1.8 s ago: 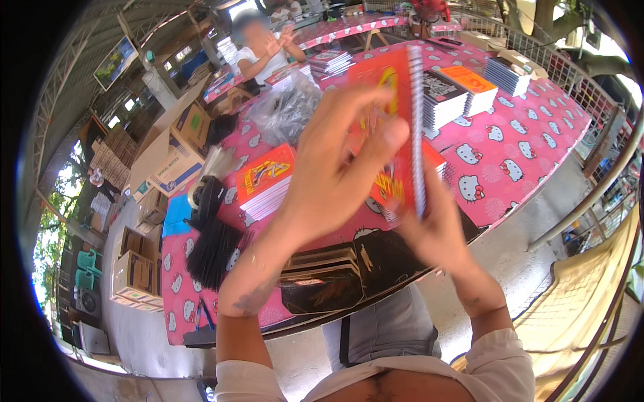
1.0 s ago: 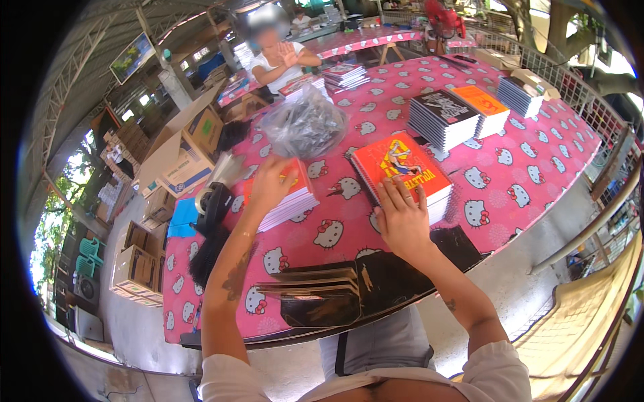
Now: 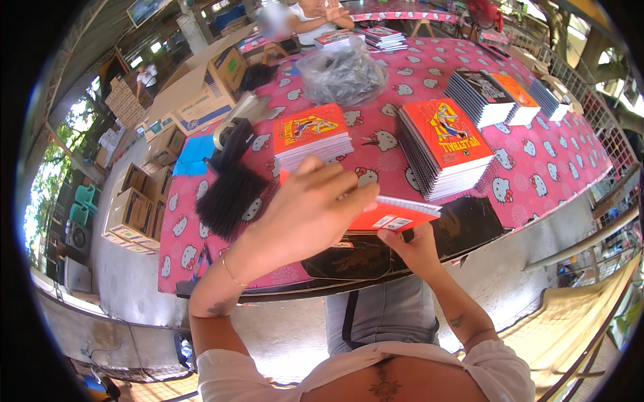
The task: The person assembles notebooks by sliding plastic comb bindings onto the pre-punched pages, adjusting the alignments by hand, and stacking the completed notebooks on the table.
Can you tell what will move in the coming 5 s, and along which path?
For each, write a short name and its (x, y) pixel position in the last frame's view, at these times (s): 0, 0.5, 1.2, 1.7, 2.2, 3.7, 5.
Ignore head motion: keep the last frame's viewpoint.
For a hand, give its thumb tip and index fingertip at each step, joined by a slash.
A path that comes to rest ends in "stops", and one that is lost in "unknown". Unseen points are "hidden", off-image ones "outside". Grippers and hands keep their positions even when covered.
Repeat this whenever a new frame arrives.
black plastic binding coil: hidden hidden (263, 201) (284, 229) (288, 225) (320, 210) (348, 208)
left hand: (355, 206)/(368, 188) (300, 221)/(300, 212) (270, 204)/(265, 203) (309, 229)/(304, 214) (312, 225)/(305, 214) (361, 252)/(333, 217) (373, 243)/(353, 202)
right hand: (382, 236)/(388, 213) (390, 228)/(401, 201) (339, 223)/(334, 214) (332, 218)/(335, 213) (331, 219)/(334, 214) (359, 216)/(356, 210) (388, 215)/(384, 189)

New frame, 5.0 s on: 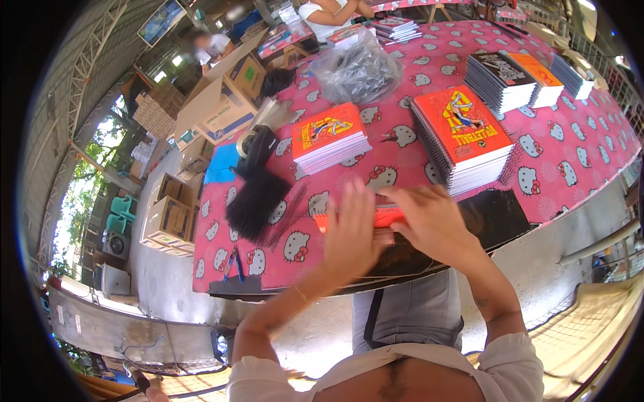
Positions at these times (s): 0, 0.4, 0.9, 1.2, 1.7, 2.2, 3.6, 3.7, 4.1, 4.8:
orange volleyball notebook: (376, 219) (361, 225) (347, 226) (340, 227) (338, 226) (341, 226) (460, 119) stops
orange volleyball notebook: (327, 130) (327, 130) (327, 130) (327, 130) (327, 130) (327, 130) (321, 129) (322, 130) (369, 187) (358, 224)
black plastic binding coil: (362, 209) (357, 216) (346, 218) (340, 218) (338, 216) (341, 218) hidden hidden hidden hidden
left hand: (390, 243)/(367, 203) (392, 245)/(374, 203) (393, 249)/(370, 205) (398, 249)/(370, 198) (390, 246)/(367, 204) (374, 218)/(373, 213) (321, 153)/(321, 145) (321, 154)/(321, 145) (342, 164)/(350, 148) (346, 229)/(353, 217)
right hand: (400, 215)/(393, 189) (393, 224)/(393, 212) (386, 226)/(381, 213) (382, 229)/(380, 219) (378, 227)/(388, 225) (387, 221)/(389, 212) (548, 176)/(565, 150) (537, 179)/(554, 152) (415, 217)/(427, 185) unknown

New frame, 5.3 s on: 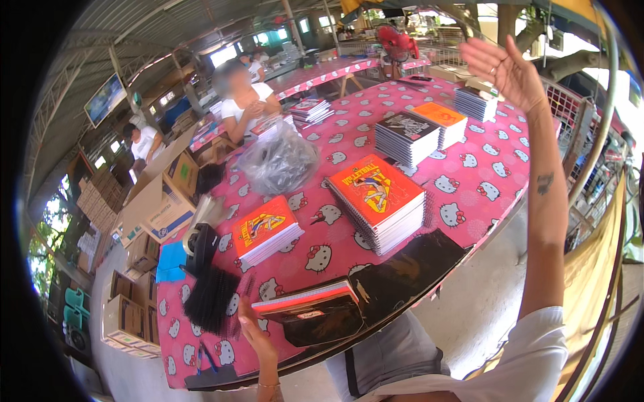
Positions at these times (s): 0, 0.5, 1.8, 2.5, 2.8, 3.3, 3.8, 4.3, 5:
orange volleyball notebook: (304, 299) (337, 287) (336, 287) (333, 289) (333, 288) (332, 288) (332, 287) (331, 288) (324, 289)
black plastic binding coil: hidden (237, 294) (259, 317) (259, 308) (261, 306) (268, 306) (268, 302) (274, 301) (296, 291)
left hand: (238, 319)/(238, 301) (245, 297)/(239, 292) (271, 309)/(272, 309) (280, 305)/(276, 298) (281, 301)/(278, 300) (288, 303)/(279, 300) (289, 299)/(278, 295) (322, 317)/(280, 302) (331, 305)/(292, 280)
right hand: (505, 39)/(464, 40) (354, 299)/(357, 272) (290, 302)/(292, 298) (296, 305)/(294, 299) (315, 300)/(307, 293) (315, 300)/(309, 294) (311, 294)/(305, 292) (310, 298)/(306, 291) (333, 289)/(321, 283)

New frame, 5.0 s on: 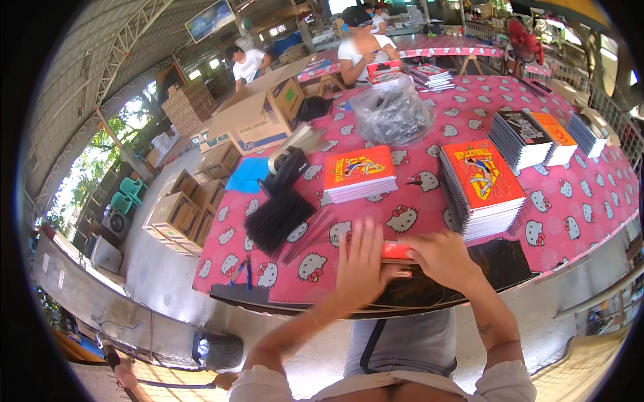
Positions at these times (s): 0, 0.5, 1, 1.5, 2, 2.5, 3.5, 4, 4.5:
orange volleyball notebook: (396, 251) (394, 250) (403, 254) (388, 254) (376, 260) (372, 258) (374, 257) (366, 258) (367, 258)
black plastic binding coil: (372, 242) (384, 240) (399, 247) (388, 247) (377, 253) (373, 251) (376, 249) (365, 249) (368, 251)
blue-handled pliers: (243, 271) (243, 271) (243, 271) (243, 271) (243, 271) (243, 271) (243, 271) (216, 276) (402, 297)
left hand: (398, 270)/(374, 231) (402, 260)/(378, 218) (404, 276)/(394, 238) (408, 271)/(388, 226) (415, 282)/(397, 235) (408, 263)/(396, 229) (339, 238)/(319, 208) (225, 270)/(220, 266) (389, 288)/(412, 288)
right hand: (410, 255)/(402, 244) (404, 250)/(398, 233) (432, 257)/(438, 221) (411, 259)/(411, 251) (414, 261)/(408, 250) (410, 260)/(406, 247) (409, 262)/(410, 250) (401, 259)/(400, 245) (404, 264)/(400, 248)

